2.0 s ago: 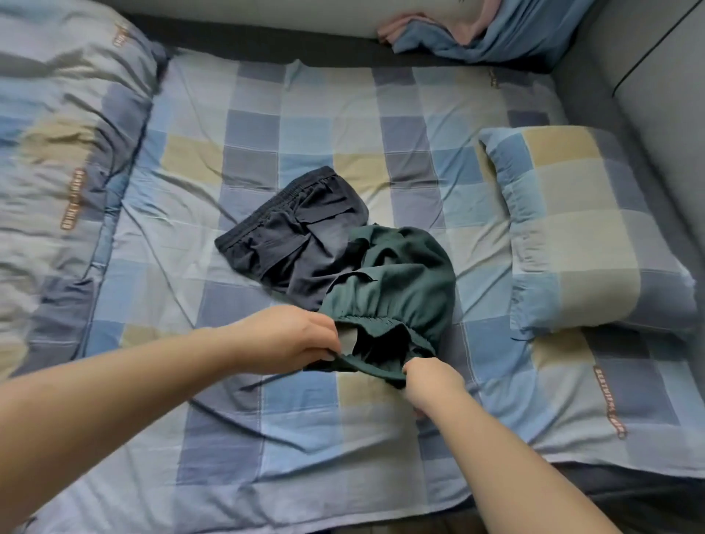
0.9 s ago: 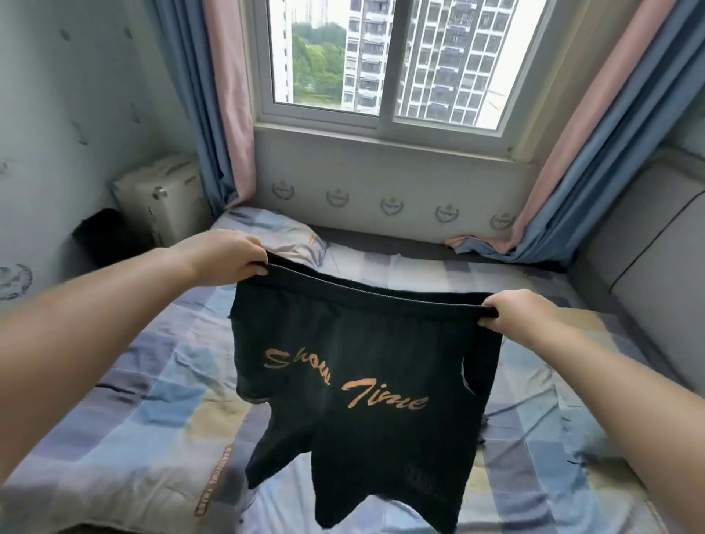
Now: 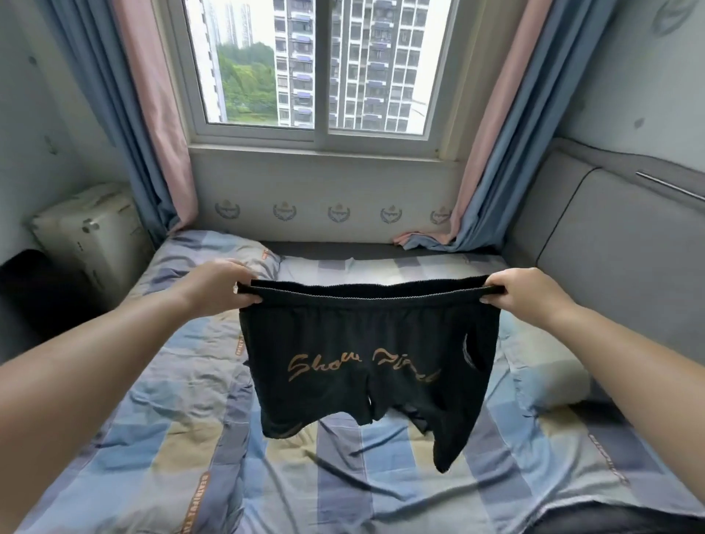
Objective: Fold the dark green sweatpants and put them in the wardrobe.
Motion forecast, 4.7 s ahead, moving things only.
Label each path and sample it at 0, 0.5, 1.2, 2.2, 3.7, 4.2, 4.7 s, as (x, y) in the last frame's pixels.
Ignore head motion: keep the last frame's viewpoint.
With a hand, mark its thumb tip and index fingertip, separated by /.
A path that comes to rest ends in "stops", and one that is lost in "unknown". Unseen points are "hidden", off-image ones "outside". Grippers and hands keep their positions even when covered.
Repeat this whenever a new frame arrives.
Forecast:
dark green sweatpants with orange lettering: (369, 358) (345, 476) (352, 458) (352, 446) (395, 466) (398, 487) (401, 502)
left hand: (256, 298)/(250, 291) (236, 370)/(219, 368) (294, 367)/(285, 371) (297, 426)/(289, 412) (431, 524)/(445, 504) outside outside/(349, 510)
right hand: (482, 297)/(483, 296) (500, 407)/(499, 371) (441, 373)/(438, 371) (346, 392)/(345, 382) (429, 437)/(432, 422) (449, 506)/(442, 477) outside/(453, 529)

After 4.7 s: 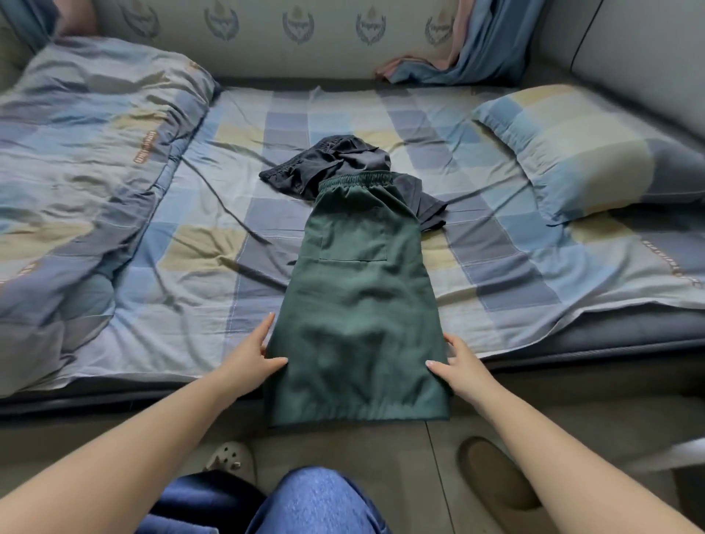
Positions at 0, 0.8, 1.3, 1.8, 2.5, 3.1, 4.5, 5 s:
dark green sweatpants with orange lettering: (358, 303) (356, 236) (359, 240) (360, 240) (347, 216) (346, 229) (413, 267) hidden
left hand: (287, 359)/(275, 312) (294, 213)/(293, 222) (318, 208)/(314, 207) (312, 201)/(315, 208) (341, 212)/(356, 203) (314, 235)/(300, 208) (351, 255)/(366, 222) unknown
right hand: (426, 363)/(438, 336) (435, 225)/(430, 229) (405, 220)/(421, 215) (402, 214)/(410, 214) (373, 199)/(372, 181) (385, 217)/(400, 193) (473, 312)/(477, 280) unknown

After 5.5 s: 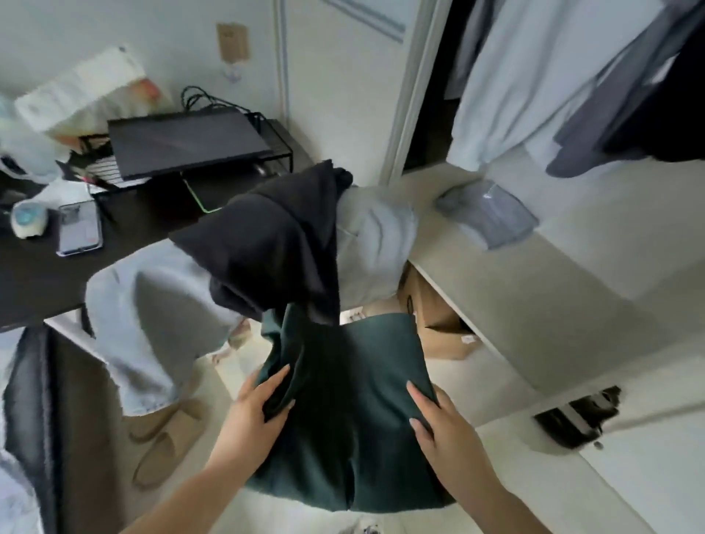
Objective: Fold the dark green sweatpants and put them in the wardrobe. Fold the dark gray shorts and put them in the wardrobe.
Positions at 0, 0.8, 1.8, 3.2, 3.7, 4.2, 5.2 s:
dark green sweatpants with orange lettering: (350, 410) (486, 260) (488, 216) (494, 209) (494, 209) hidden hidden
left hand: (292, 402)/(289, 361) (452, 249)/(464, 222) (459, 194)/(458, 195) (488, 213)/(491, 211) (343, 212)/(346, 208) outside outside
right hand: (408, 412)/(404, 376) (497, 290)/(513, 269) (498, 234)/(511, 219) (512, 219)/(520, 218) (358, 200)/(354, 181) outside outside

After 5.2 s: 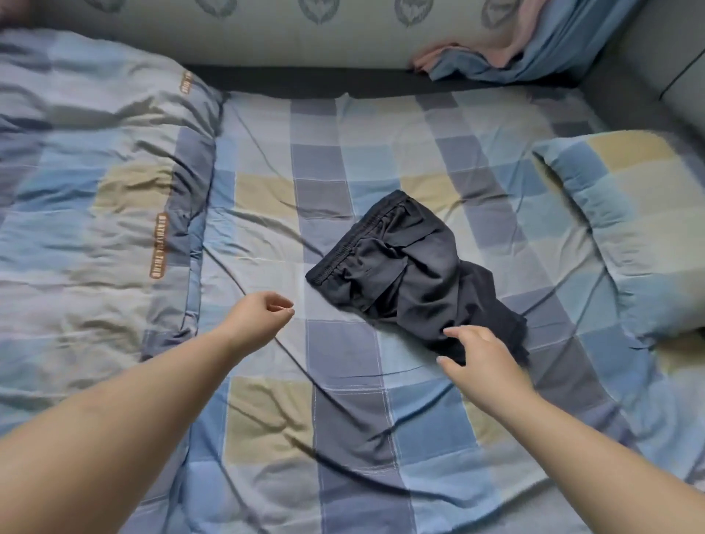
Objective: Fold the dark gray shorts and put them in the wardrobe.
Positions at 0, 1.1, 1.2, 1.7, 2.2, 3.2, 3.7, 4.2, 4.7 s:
dark gray shorts: (413, 275) (428, 318) (427, 319) (428, 331) (413, 318) (309, 311) (372, 324) (386, 119) (358, 169)
left hand: (292, 308)/(295, 307) (336, 275)/(317, 275) (336, 277)/(317, 277) (334, 279)/(318, 274) (321, 293)/(313, 287) unknown
right hand: (439, 355)/(444, 327) (381, 226)/(360, 215) (376, 224)/(360, 217) (405, 254)/(396, 249) (486, 299)/(448, 271) unknown

